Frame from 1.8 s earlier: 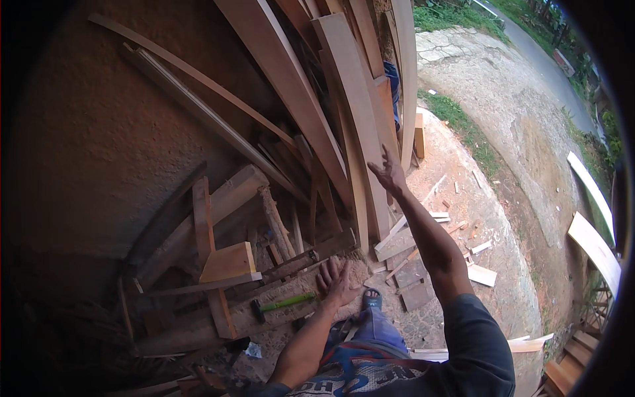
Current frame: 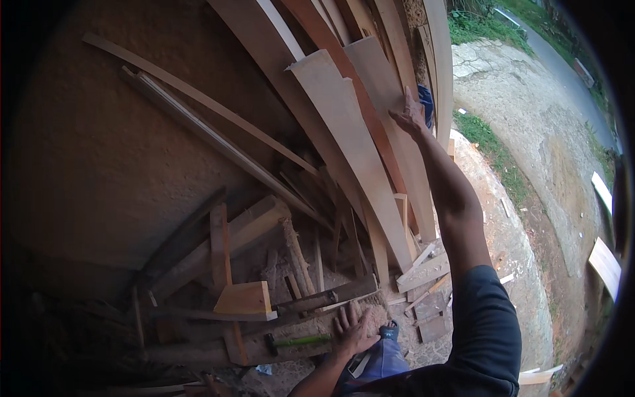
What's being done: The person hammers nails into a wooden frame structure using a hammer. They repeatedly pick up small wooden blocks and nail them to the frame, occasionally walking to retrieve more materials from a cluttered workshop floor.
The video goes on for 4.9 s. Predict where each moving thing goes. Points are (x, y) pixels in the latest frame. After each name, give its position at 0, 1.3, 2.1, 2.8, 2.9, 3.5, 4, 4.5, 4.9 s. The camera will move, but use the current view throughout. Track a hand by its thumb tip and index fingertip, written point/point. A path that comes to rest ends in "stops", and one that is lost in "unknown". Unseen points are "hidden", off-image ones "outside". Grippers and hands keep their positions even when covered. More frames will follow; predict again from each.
long pale wooden plank: (400, 134) (242, 302) (287, 373) (305, 376) (306, 374) (301, 373) (299, 375) (297, 385) (298, 386)
long pale wooden plank with a notched end: (358, 154) (358, 154) (358, 154) (358, 154) (358, 154) (358, 154) (358, 154) (371, 166) (405, 165)
left hand: (377, 335)/(369, 305) (293, 340)/(298, 313) (223, 378)/(232, 360) (234, 385)/(243, 365) (236, 382)/(243, 363) (243, 383)/(253, 363) (247, 385)/(257, 367) outside/(254, 380) outside/(255, 384)
right hand: (399, 106)/(418, 84) (237, 344)/(220, 299) (341, 372)/(347, 363) (357, 373)/(361, 365) (361, 370)/(363, 363) (370, 341)/(375, 335) (376, 251)/(380, 237) (361, 182)/(392, 146) (392, 180)/(423, 149)

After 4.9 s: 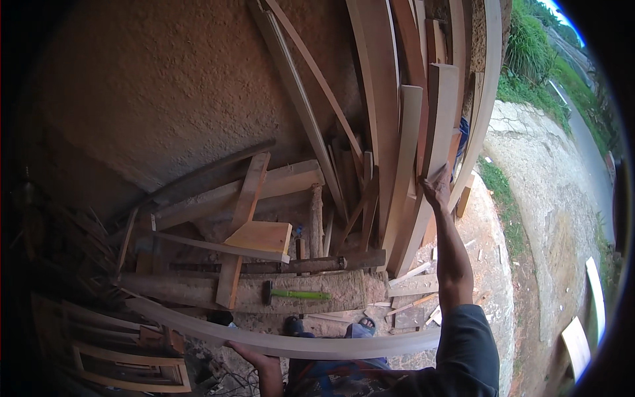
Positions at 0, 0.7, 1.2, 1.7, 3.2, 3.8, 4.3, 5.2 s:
long pale wooden plank: (278, 345) (277, 335) (281, 332) (238, 317) (252, 333) (276, 355) (290, 349) (276, 332)
long pale wooden plank with a notched end: (436, 164) (460, 177) (447, 194) (431, 186) (420, 174) (414, 177) (480, 283) (437, 260)
left hand: (227, 344)/(236, 330) (232, 332)/(240, 320) (240, 331)/(249, 317) (259, 322)/(264, 313) (214, 319)/(227, 310) (242, 349)/(254, 336) (243, 337)/(254, 326) (234, 320)/(246, 305)
right hand: (420, 177)/(449, 161) (436, 195)/(467, 184) (432, 206)/(463, 193) (420, 185)/(452, 173) (411, 250)/(421, 241) (399, 201)/(428, 184) (449, 282)/(456, 278) (432, 249)/(449, 208)

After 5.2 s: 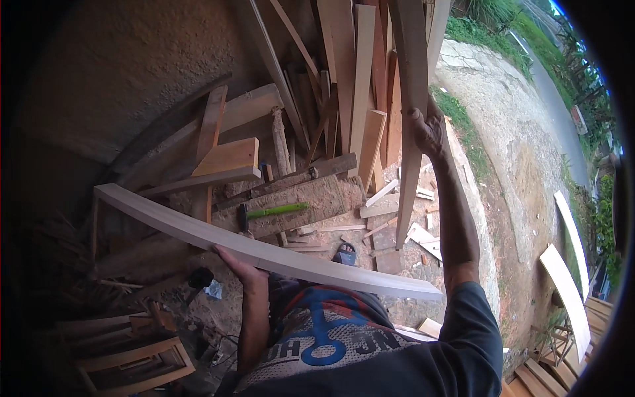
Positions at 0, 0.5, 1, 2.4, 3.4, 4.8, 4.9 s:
long pale wooden plank: (260, 254) (184, 284) (155, 318) (142, 385) (116, 366) (115, 334) (117, 336)
long pale wooden plank with a notched end: (415, 109) (157, 189) (114, 250) (73, 237) (115, 252) (145, 259) (144, 261)
left hand: (215, 248)/(224, 233) (170, 296)/(176, 279) (142, 326)/(147, 314) outside (106, 376)/(105, 371) (90, 343)/(92, 335) (91, 345)/(94, 337)
right hand: (406, 111)/(414, 84) (181, 188)/(191, 139) (128, 241)/(133, 217) (30, 222)/(36, 213) (127, 227)/(153, 225) (155, 246)/(170, 251) (156, 247)/(171, 252)

